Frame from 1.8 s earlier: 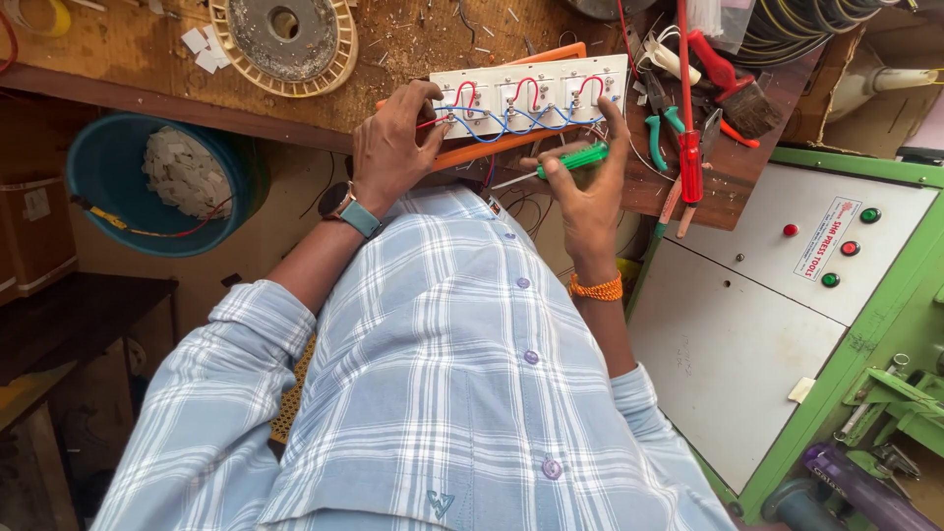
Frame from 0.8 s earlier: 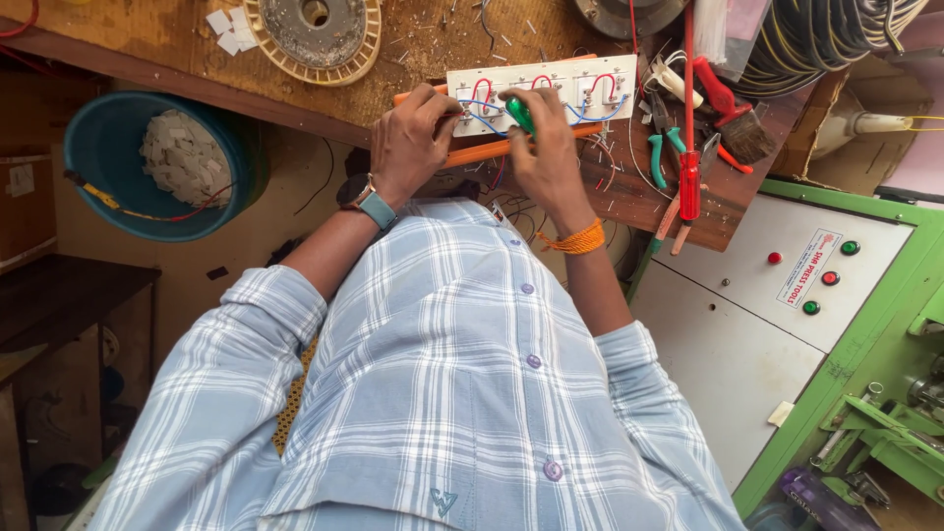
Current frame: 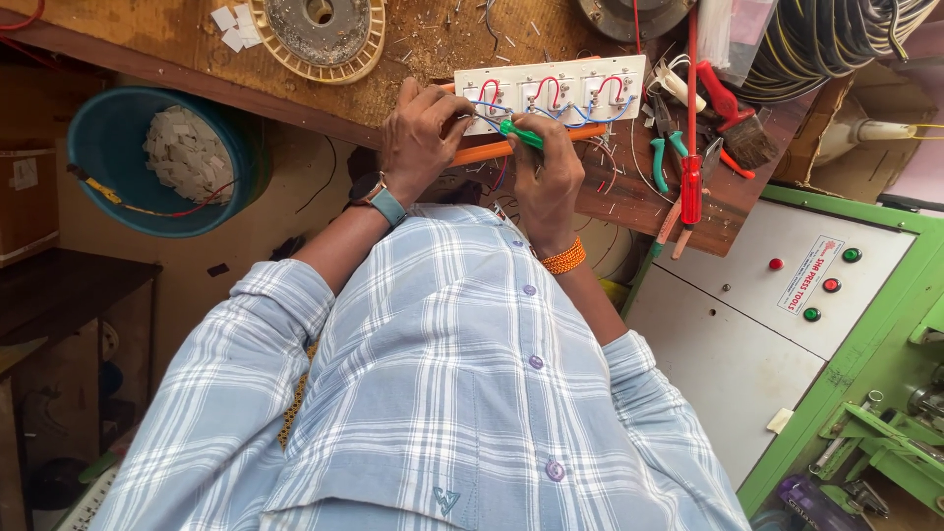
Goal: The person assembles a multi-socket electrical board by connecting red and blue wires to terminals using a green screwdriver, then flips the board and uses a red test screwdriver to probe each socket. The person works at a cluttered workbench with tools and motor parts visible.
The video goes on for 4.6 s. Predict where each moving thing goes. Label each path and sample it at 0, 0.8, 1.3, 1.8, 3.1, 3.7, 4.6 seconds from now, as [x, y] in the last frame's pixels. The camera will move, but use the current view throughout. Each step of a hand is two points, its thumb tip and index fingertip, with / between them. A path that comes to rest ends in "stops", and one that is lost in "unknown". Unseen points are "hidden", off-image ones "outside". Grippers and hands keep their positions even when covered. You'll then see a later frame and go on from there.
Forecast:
white socket and switch panel: [549, 94] [560, 100] [570, 96] [570, 93] [560, 101] [553, 121] [542, 119]
small green screwdriver: [510, 130] [505, 134] [528, 125] [512, 123] [514, 142] [572, 160] [530, 184]
left hand: [468, 121]/[465, 112] [478, 124]/[475, 116] [489, 119]/[483, 112] [490, 119]/[485, 110] [486, 102]/[487, 97] [521, 93]/[511, 85] [469, 192]/[472, 142]
right hand: [511, 134]/[520, 121] [502, 144]/[511, 123] [514, 126]/[535, 92] [507, 122]/[515, 91] [498, 146]/[516, 125] [565, 154]/[593, 147] [528, 189]/[565, 155]

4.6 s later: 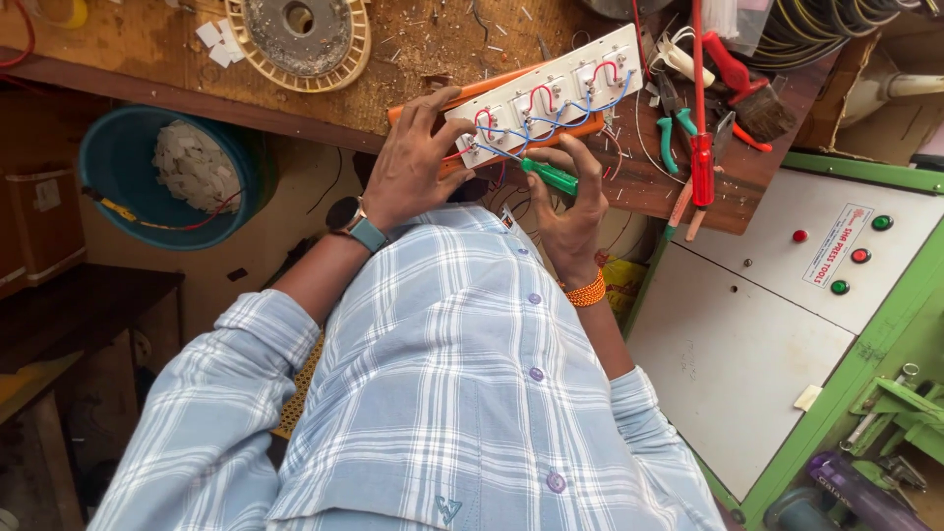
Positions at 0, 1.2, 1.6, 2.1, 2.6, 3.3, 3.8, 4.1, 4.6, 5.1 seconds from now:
white socket and switch panel: [543, 97] [561, 93] [565, 89] [560, 87] [559, 85] [549, 83] [544, 72] [558, 68] [547, 87] [547, 71]
orange mounting box: [499, 125] [523, 105] [523, 97] [520, 93] [522, 95] [512, 91] [479, 96] [479, 96] [499, 114] [508, 111]
small green screwdriver: [534, 168] [505, 141] [517, 127] [508, 133] [514, 131] [659, 122] [639, 82] stops
left hand: [472, 180]/[470, 128] [490, 142]/[481, 127] [494, 140]/[485, 125] [490, 132]/[479, 120] [491, 129]/[479, 117] [465, 113]/[456, 107] [578, 116]/outside [577, 37]/outside [456, 142]/[452, 85] [472, 180]/[460, 83]
right hand: [532, 174]/[568, 136] [514, 163]/[489, 125] [509, 156]/[493, 100] [508, 157]/[491, 124] [496, 131]/[503, 117] [696, 113]/[691, 100] [629, 150]/[619, 136] [640, 169]/[632, 157] [661, 59]/[641, 55] [657, 38]/[646, 35]

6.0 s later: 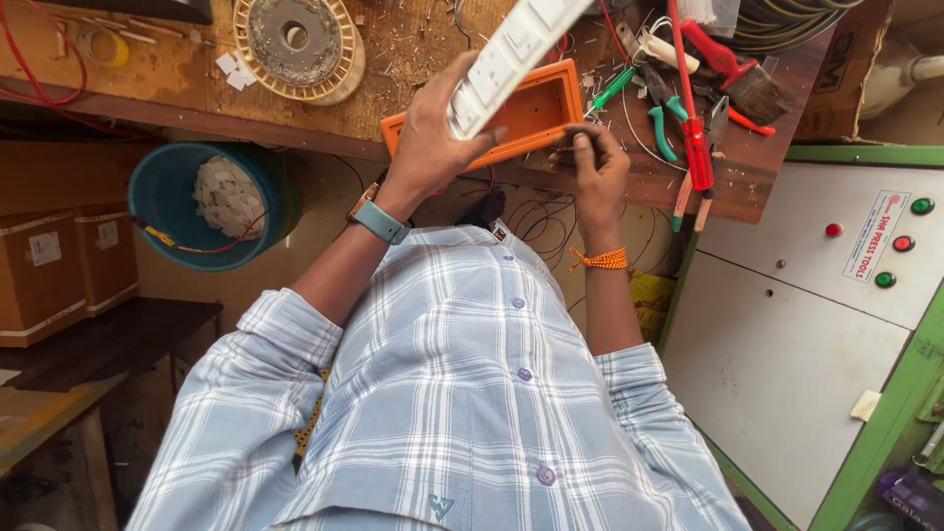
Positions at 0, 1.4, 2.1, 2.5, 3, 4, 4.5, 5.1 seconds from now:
white socket and switch panel: [519, 41] [470, 14] [475, 104] [473, 128] [460, 129] [451, 112] [443, 112] [452, 101]
orange mounting box: [494, 118] [467, 137] [482, 148] [435, 128] [442, 117] [447, 111] stops
left hand: [504, 142]/[474, 48] [473, 81]/[450, 16] [470, 176]/[423, 92] [472, 193]/[433, 131] [476, 190]/[431, 127] [373, 170]/[347, 164] [388, 181]/[360, 158] [398, 156]/[365, 135]
right hand: [580, 132]/[567, 126] [521, 216]/[509, 165] [540, 159]/[532, 147] [541, 155]/[529, 149] [533, 90]/[534, 73] [520, 36]/[536, 11] [514, 47]/[519, 21] [481, 131]/[483, 144]

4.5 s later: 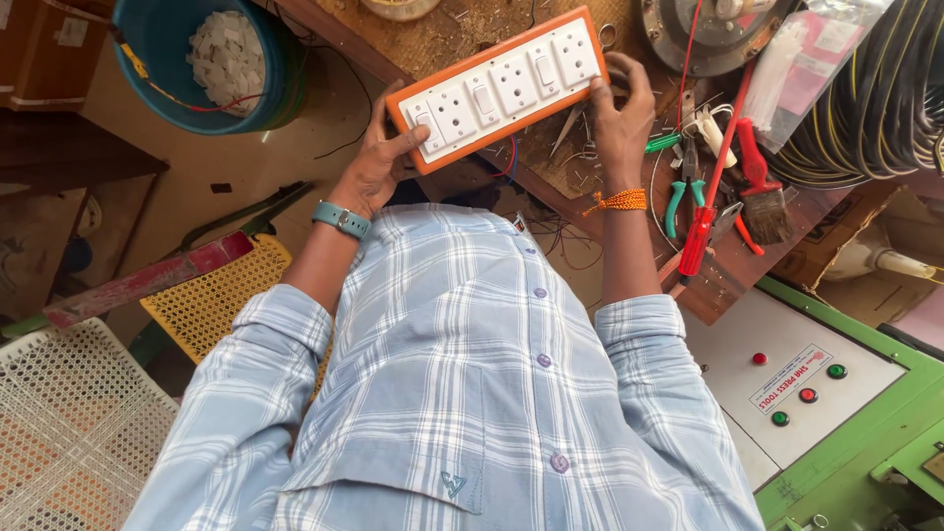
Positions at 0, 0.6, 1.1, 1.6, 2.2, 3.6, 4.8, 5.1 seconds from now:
white socket and switch panel: [500, 90] [512, 85] [488, 96] [521, 107] [539, 116] [552, 113] stops
orange mounting box: [499, 91] [510, 86] [488, 96] [520, 106] [537, 114] [548, 113] stops
left hand: [419, 128]/[399, 92] [439, 109]/[415, 73] [415, 114]/[396, 70] [458, 102]/[433, 45] [484, 114]/[450, 50] [513, 138]/[517, 103] [514, 141]/[515, 120] [510, 141]/[512, 119]
right hand: [594, 66]/[608, 44] [526, 125]/[519, 139] [508, 148]/[507, 142] [538, 178]/[535, 176] [602, 15]/[602, 1] [553, 151]/[554, 142] [544, 139]/[553, 149] [542, 133]/[551, 140]

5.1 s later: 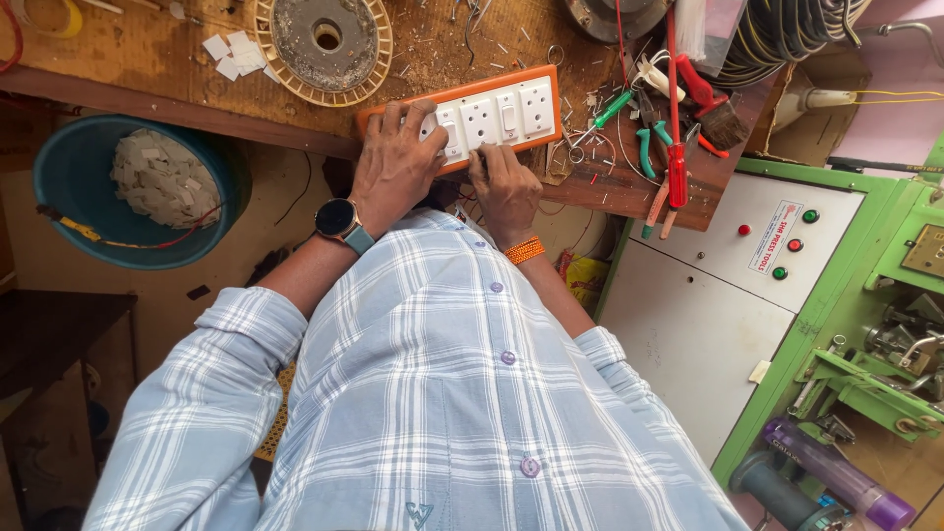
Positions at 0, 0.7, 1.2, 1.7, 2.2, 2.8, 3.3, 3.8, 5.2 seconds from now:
white socket and switch panel: [465, 125] [458, 125] [453, 124] [447, 120] [447, 119] [450, 120] [450, 122] [454, 119] [461, 121]
orange mounting box: [462, 125] [455, 125] [450, 124] [444, 119] [444, 118] [447, 119] [447, 123] [452, 119] [457, 122]
long red screwdriver: [676, 130] [676, 130] [676, 130] [675, 139] [697, 146] [759, 232] [770, 244] [695, 239] [633, 187]
left hand: [441, 161]/[434, 141] [448, 169]/[452, 144] [453, 160]/[457, 151] [456, 159]/[459, 148] [453, 163]/[454, 149] [452, 161]/[457, 153] [447, 163]/[451, 155] [456, 162]/[460, 155] [456, 156]/[474, 144]
right hand: [468, 145]/[478, 147] [492, 132]/[501, 152] [739, 209]/[699, 203] [714, 192]/[681, 187] [688, 184]/[696, 177] [800, 262]/[874, 270] [770, 279]/[850, 312] [693, 263]/[754, 269] [641, 175]/[718, 137]

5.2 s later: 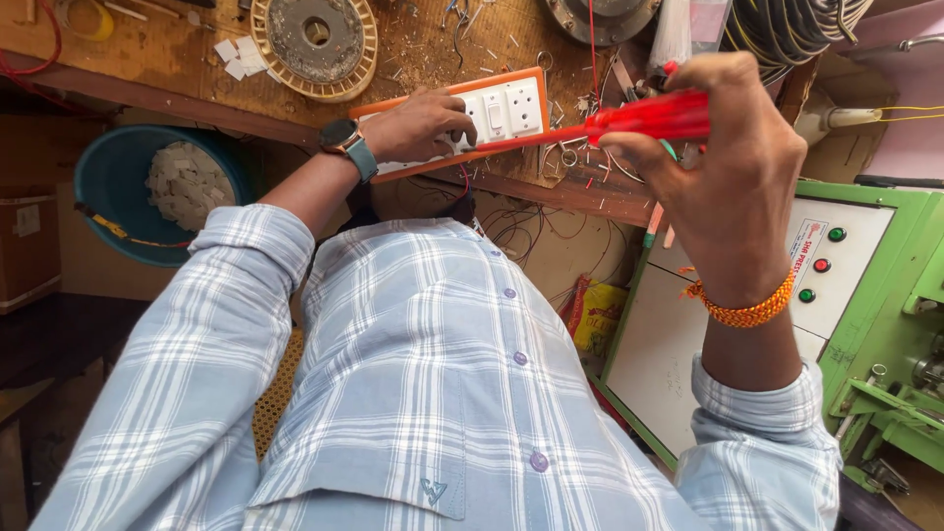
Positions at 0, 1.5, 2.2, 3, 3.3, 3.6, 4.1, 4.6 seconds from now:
long red screwdriver: [587, 131] [561, 158] [575, 129] [560, 141] [565, 142] [535, 162] [554, 139] [548, 136]
left hand: [453, 156]/[470, 144] [456, 148]/[472, 147] [460, 151]/[478, 144] [467, 81]/[461, 55] [453, 95]/[462, 79] [444, 92]/[460, 81] [443, 93]/[457, 87] [450, 97]/[463, 83]
right hand: [611, 137]/[687, 85] [598, 164]/[640, 124] [611, 118]/[679, 74] [592, 134]/[679, 87] [602, 119]/[680, 83] [581, 214]/[595, 176] [564, 159]/[625, 109] [551, 133]/[603, 94]

